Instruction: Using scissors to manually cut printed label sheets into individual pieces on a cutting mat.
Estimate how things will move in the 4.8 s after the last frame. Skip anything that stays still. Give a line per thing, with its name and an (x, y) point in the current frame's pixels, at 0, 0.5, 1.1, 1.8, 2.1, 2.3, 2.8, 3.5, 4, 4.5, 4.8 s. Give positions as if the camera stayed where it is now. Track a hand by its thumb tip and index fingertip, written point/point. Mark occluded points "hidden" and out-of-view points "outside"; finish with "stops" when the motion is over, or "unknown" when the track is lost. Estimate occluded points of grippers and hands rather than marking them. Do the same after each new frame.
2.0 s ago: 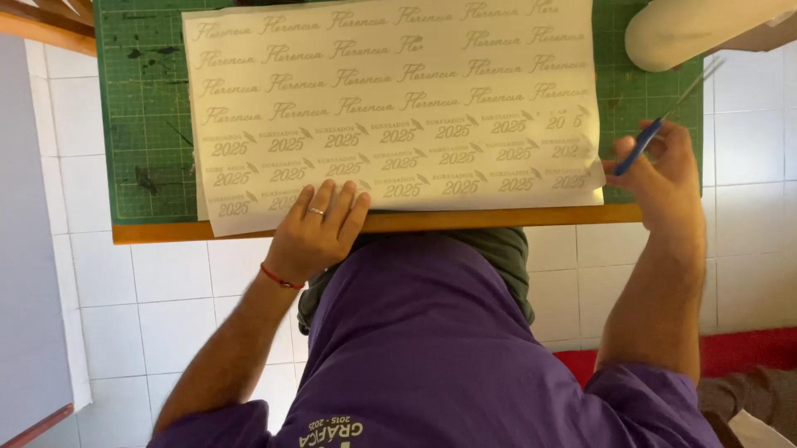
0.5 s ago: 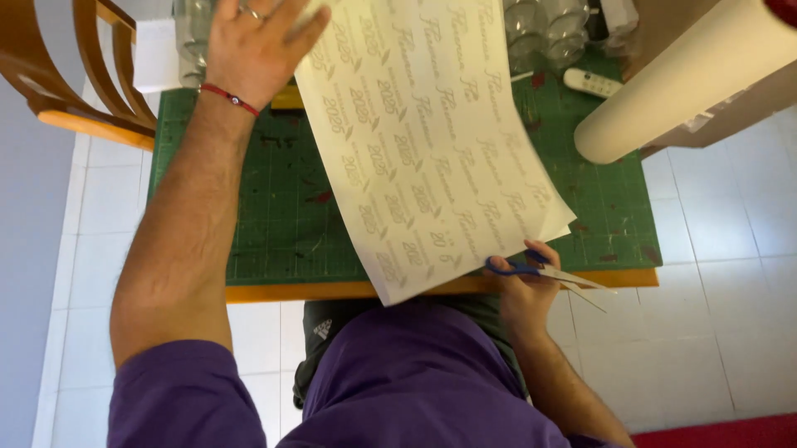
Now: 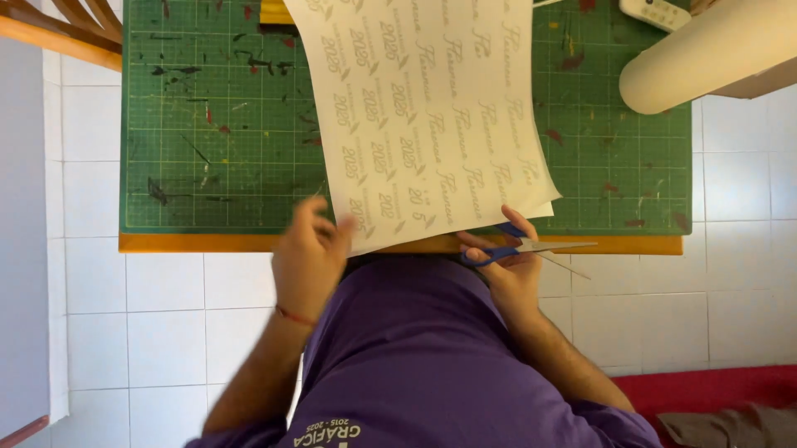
blue-handled scissors: (521, 248) (486, 275) (458, 248) (458, 249) (458, 243) (456, 241) (453, 237) (457, 220) stops
white label sheet printed with Egresados 2025: (417, 93) (407, 102) (421, 114) (418, 119) (423, 121) (422, 125) (421, 130) (424, 137) (427, 141) (426, 157) (423, 163)
left hand: (352, 212)/(319, 195) (384, 239)/(385, 232) (393, 244)/(396, 239) (419, 226)/(419, 217) (437, 234)/(437, 223) (436, 243)/(438, 231) (436, 259)/(438, 245) (454, 272)/(451, 265) (460, 303)/(456, 286) (415, 182)/(387, 119) (415, 188)/(388, 124)
right hand: (466, 250)/(505, 208) (486, 313)/(474, 271) (462, 270)/(450, 264) (459, 273)/(450, 270) (460, 265)/(448, 264) (457, 263)/(446, 262) (452, 257)/(445, 261) (453, 238)/(446, 244) (452, 235)/(448, 236) stops

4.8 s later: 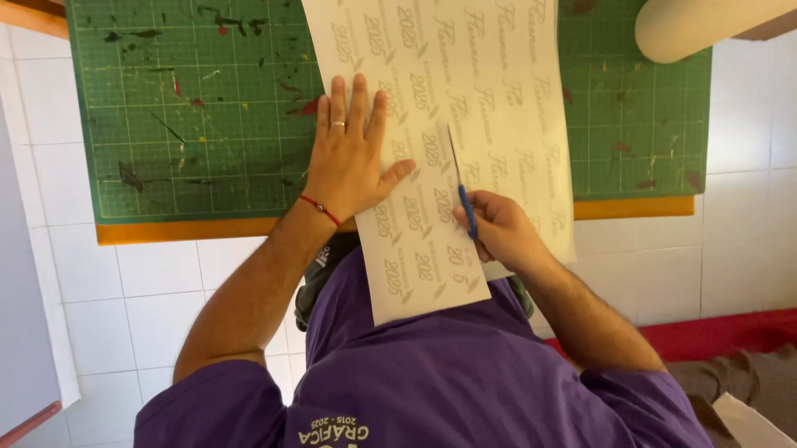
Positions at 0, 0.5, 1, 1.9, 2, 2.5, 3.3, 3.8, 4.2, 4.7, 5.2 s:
blue-handled scissors: (461, 185) (458, 174) (460, 166) (460, 115) (459, 106) (463, 121) (460, 71) (470, 197) (461, 167) (452, 146) (446, 125)
white label sheet printed with Egresados 2025: (423, 131) (419, 139) (424, 150) (420, 157) (419, 158) (422, 175) (407, 158) (434, 248) (434, 240) stops
left hand: (415, 159)/(382, 88) (419, 180)/(386, 110) (424, 196)/(394, 126) unknown
right hand: (456, 205)/(449, 208) (453, 196)/(449, 196) (455, 186)/(452, 185) (454, 137)/(452, 143) (454, 126)/(452, 133) (456, 145)/(457, 152) (475, 142)/(467, 145) (464, 224)/(461, 218) (456, 189)/(452, 191) (446, 168)/(445, 173) (441, 147)/(439, 153)

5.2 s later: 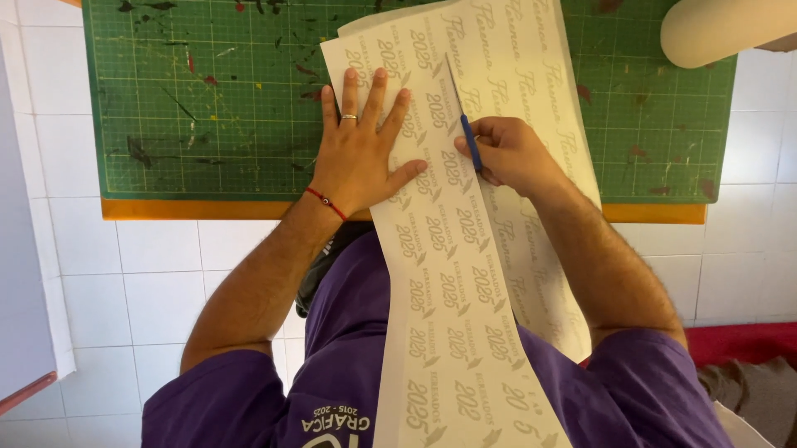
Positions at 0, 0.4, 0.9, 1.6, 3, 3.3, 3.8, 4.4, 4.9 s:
blue-handled scissors: (463, 117) (456, 93) (447, 63) (530, 133) (530, 203) (543, 168) (546, 148) (474, 207) (475, 209)
white label sheet printed with Egresados 2025: (438, 230) (436, 230) (433, 230) (355, 183) (216, 100) (240, 119) (263, 131) (274, 125) (274, 131)
white label strip printed with Florencia: hidden hidden (519, 178) (556, 150) (591, 133) stops
left hand: (429, 166)/(407, 91) (429, 168)/(405, 90) (428, 168)/(405, 91) (286, 145)/(213, 111) outside/(1, 49) (114, 162)/(136, 84) (435, 182)/(405, 138) (445, 168)/(428, 132) (452, 174)/(436, 141)
right hand: (457, 140)/(455, 146) (450, 116)/(448, 122) (439, 85)/(442, 94) (523, 180)/(552, 114) (498, 260)/(505, 178) (485, 182)/(520, 161) (504, 189)/(508, 148) (467, 243)/(458, 217) (462, 238)/(460, 219)

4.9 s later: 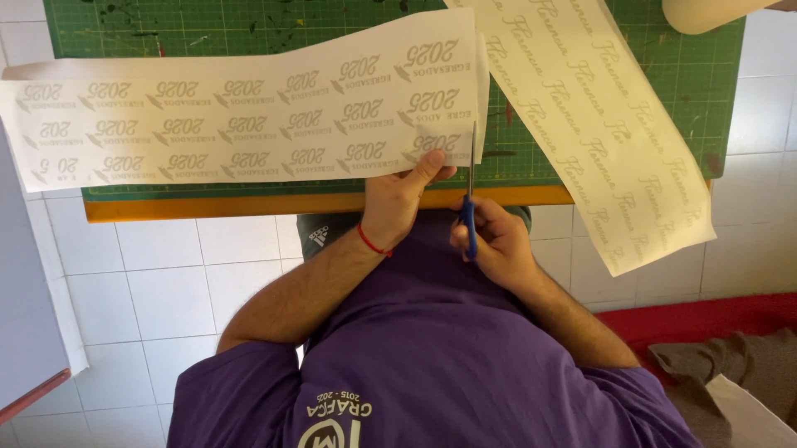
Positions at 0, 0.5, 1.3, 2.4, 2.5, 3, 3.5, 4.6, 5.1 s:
blue-handled scissors: (470, 195) (478, 190) (487, 180) (480, 195) (482, 196) (480, 211) (484, 217) (465, 213) (454, 199)
white label sheet printed with Egresados 2025: (255, 122) (260, 123) (265, 124) (245, 118) (243, 118) (269, 108) (266, 111) (284, 121) (300, 123)
left hand: (444, 159)/(427, 125) (448, 171)/(427, 137) (455, 189)/(455, 187) (392, 205)/(376, 159) (387, 209)/(374, 165) (374, 227)/(360, 182) (373, 228)/(354, 186) (397, 241)/(367, 187) (405, 248)/(381, 192)
right hand: (457, 226)/(454, 206) (460, 215)/(454, 198) (474, 204)/(469, 193) (484, 231)/(467, 212) (495, 232)/(471, 217) (501, 236)/(477, 233) (499, 246)/(484, 241) (474, 233)/(469, 239) (461, 219)/(468, 229)

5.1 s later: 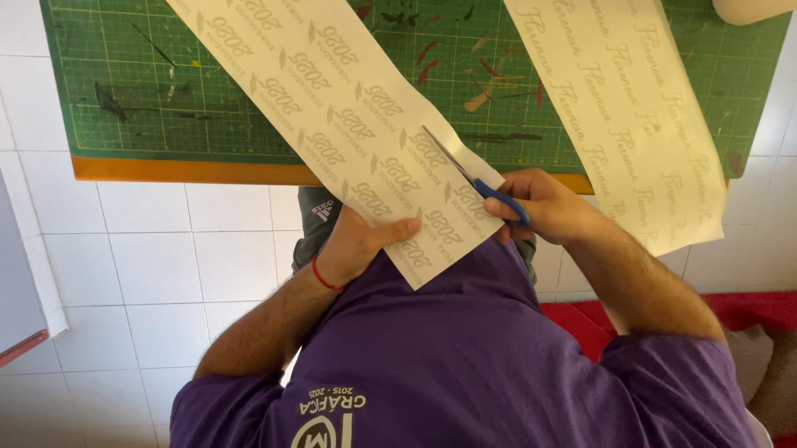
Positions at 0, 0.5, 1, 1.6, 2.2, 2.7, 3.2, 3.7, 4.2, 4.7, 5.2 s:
blue-handled scissors: (476, 183) (479, 187) (464, 184) (658, 276) (519, 249) (500, 216) (509, 186) (503, 168) (517, 168) (514, 157) (495, 162)
white label sheet printed with Egresados 2025: (318, 87) (327, 89) (328, 101) (350, 102) (385, 69) (390, 77) (408, 94) (416, 78) (454, 96) (448, 111) (433, 121)
left hand: (422, 231)/(398, 169) (375, 168)/(351, 150) (388, 191)/(368, 156) (398, 220)/(385, 171) (407, 204)/(399, 120) (410, 205)/(406, 132) (429, 219)/(435, 161) (363, 85)/outside (428, 69)/outside (440, 120)/(436, 61) (433, 169)/(431, 98)
right hand: (482, 205)/(487, 215) (481, 214)/(483, 216) (481, 213)/(490, 219) (694, 330)/(611, 295) (532, 294)/(503, 250) (493, 256)/(477, 228) (496, 224)/(478, 197) (494, 206)/(488, 171) (498, 206)/(494, 175) (496, 195)/(486, 166) (476, 194)/(474, 174)

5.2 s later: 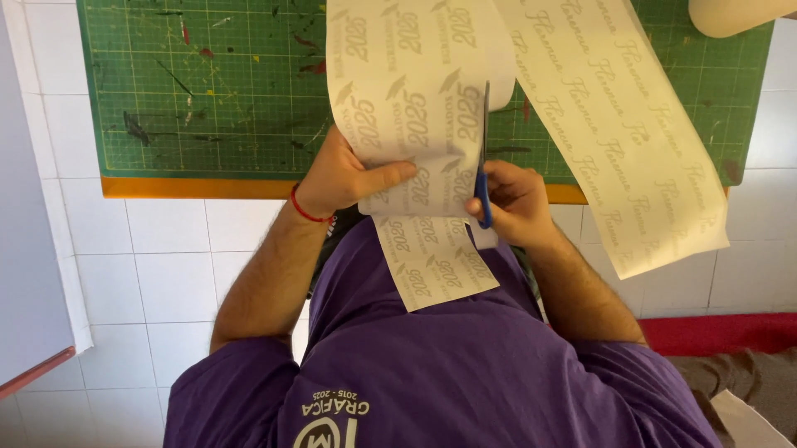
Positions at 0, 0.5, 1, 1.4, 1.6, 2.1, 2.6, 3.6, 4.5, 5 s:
blue-handled scissors: (481, 168) (476, 181) (481, 186) (482, 188) (483, 189) (487, 174) (503, 157) (533, 151) (515, 173) (506, 165)
white label sheet printed with Egresados 2025: (417, 131) (409, 138) (416, 151) (420, 162) (420, 163) (425, 170) (431, 177) (401, 151) (360, 161) (350, 169)
left hand: (420, 175)/(414, 110) (376, 119)/(364, 47) (397, 114)/(361, 38) (397, 123)/(354, 43) (400, 130)/(356, 50) (409, 144)/(377, 68) (418, 158)/(400, 82) (353, 92)/(360, 63) (353, 95)/(363, 80) (372, 110)/(388, 90)
right hand: (463, 199)/(462, 180) (460, 212)/(461, 185) (470, 218)/(462, 189) (466, 218)/(461, 188) (465, 221)/(458, 189) (467, 203)/(468, 188) (479, 191)/(478, 171) (517, 197)/(501, 156) (508, 214)/(498, 186) (504, 203)/(496, 185)

